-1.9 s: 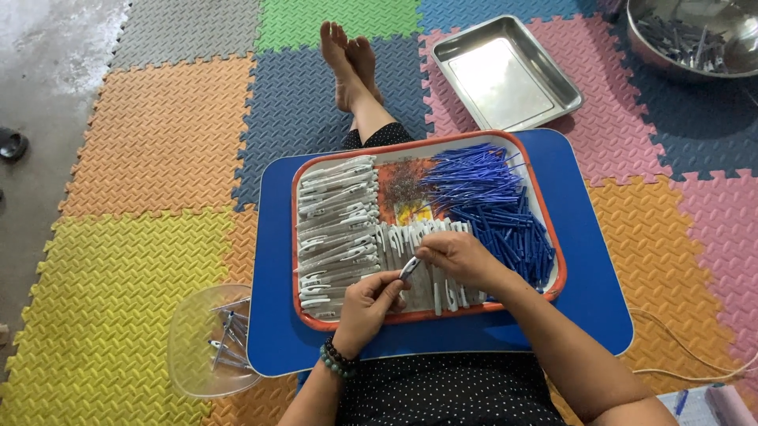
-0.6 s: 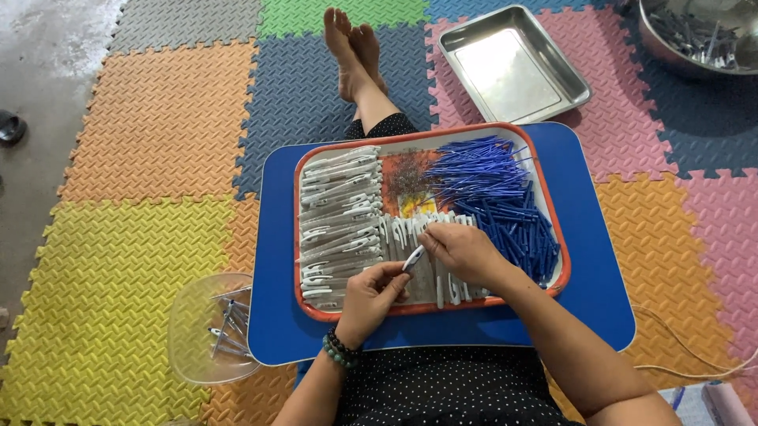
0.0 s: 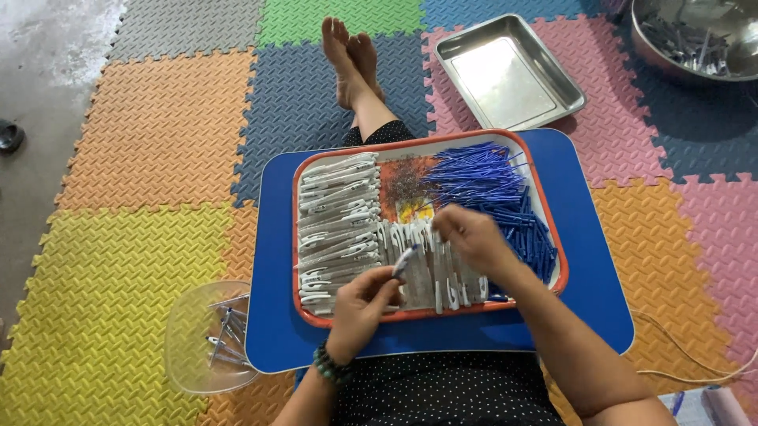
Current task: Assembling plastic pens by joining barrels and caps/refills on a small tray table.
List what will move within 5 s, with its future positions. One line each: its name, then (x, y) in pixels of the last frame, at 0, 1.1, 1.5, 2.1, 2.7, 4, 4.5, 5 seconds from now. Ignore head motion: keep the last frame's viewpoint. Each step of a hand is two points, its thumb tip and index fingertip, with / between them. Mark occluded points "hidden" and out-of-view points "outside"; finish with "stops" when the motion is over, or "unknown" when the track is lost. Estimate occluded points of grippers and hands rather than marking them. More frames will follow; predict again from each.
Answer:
clear pen barrel with white clip: hidden hidden hidden (417, 266) (406, 270) (415, 280) (419, 285) (423, 281)
left hand: (397, 288)/(398, 270) (409, 279)/(423, 274) (439, 304)/(448, 301) (418, 281)/(419, 261) (406, 279)/(410, 262) (416, 296)/(418, 253) (418, 304)/(426, 262) (424, 300)/(425, 254)
right hand: (438, 219)/(435, 231) (419, 213)/(422, 204) (447, 211)/(439, 199) (451, 245)/(451, 230) (425, 272)/(413, 260) (480, 231)/(473, 224) (485, 231)/(477, 225) (468, 254)/(459, 241)

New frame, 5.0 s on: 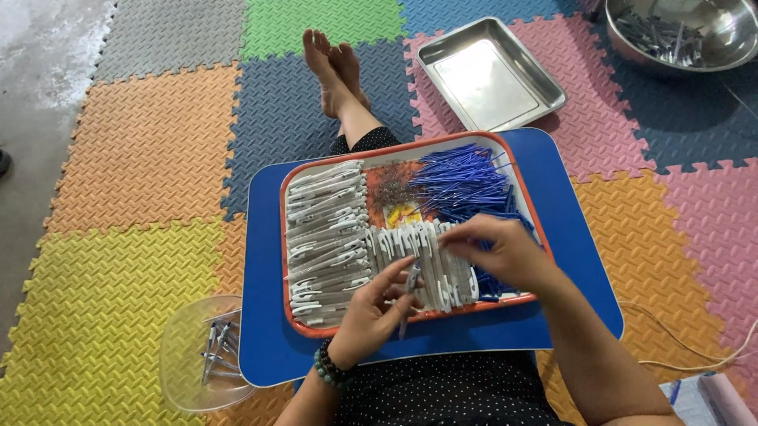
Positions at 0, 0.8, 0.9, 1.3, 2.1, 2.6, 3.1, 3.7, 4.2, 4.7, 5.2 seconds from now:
blue plastic pen plunger: hidden (449, 235) (437, 240) (432, 244) (429, 254) (426, 253) (429, 257) hidden hidden hidden hidden
left hand: (412, 303)/(412, 256) (407, 301)/(416, 276) (408, 303)/(416, 278) (408, 304)/(415, 278) (402, 302)/(410, 286) (395, 297)/(401, 280) (397, 300)/(405, 284) (396, 297)/(404, 282) (402, 299)/(407, 284) (392, 297)/(399, 279) (184, 336)/(170, 331)
right hand: (453, 255)/(444, 242) (454, 246)/(451, 212) (442, 247)/(439, 218) (437, 248)/(439, 225) (441, 245)/(438, 239) (437, 248)/(433, 242) (437, 256)/(434, 248) (430, 268)/(423, 262) (428, 259)/(429, 265) (424, 254)/(431, 264) (423, 196)/(422, 193)

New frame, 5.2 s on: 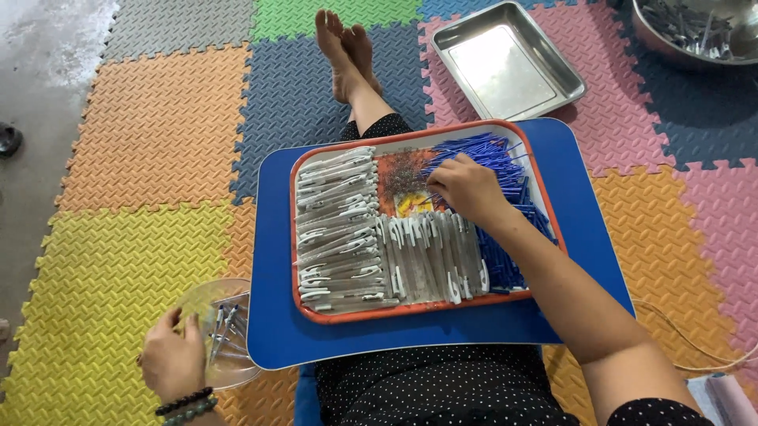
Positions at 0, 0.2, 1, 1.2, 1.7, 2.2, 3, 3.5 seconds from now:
clear pen barrel with white clip: hidden hidden hidden (424, 237) (427, 250) (423, 259) (392, 254) (401, 258)
thin blue ink refill: hidden hidden hidden hidden hidden hidden (469, 206) (441, 231)
left hand: (192, 320)/(177, 315) (271, 278)/(263, 263) (427, 245)/(414, 216) (436, 246)/(433, 223) (429, 261)/(429, 246) (424, 273)/(425, 250) (388, 266)/(397, 248) (395, 271)/(405, 253)
right hand: (433, 185)/(433, 182) (416, 199)/(419, 192) (438, 217)/(436, 203) (445, 213)/(446, 201) (437, 242)/(435, 231) (440, 255)/(437, 250) (493, 204)/(488, 198) (479, 220)/(473, 215)

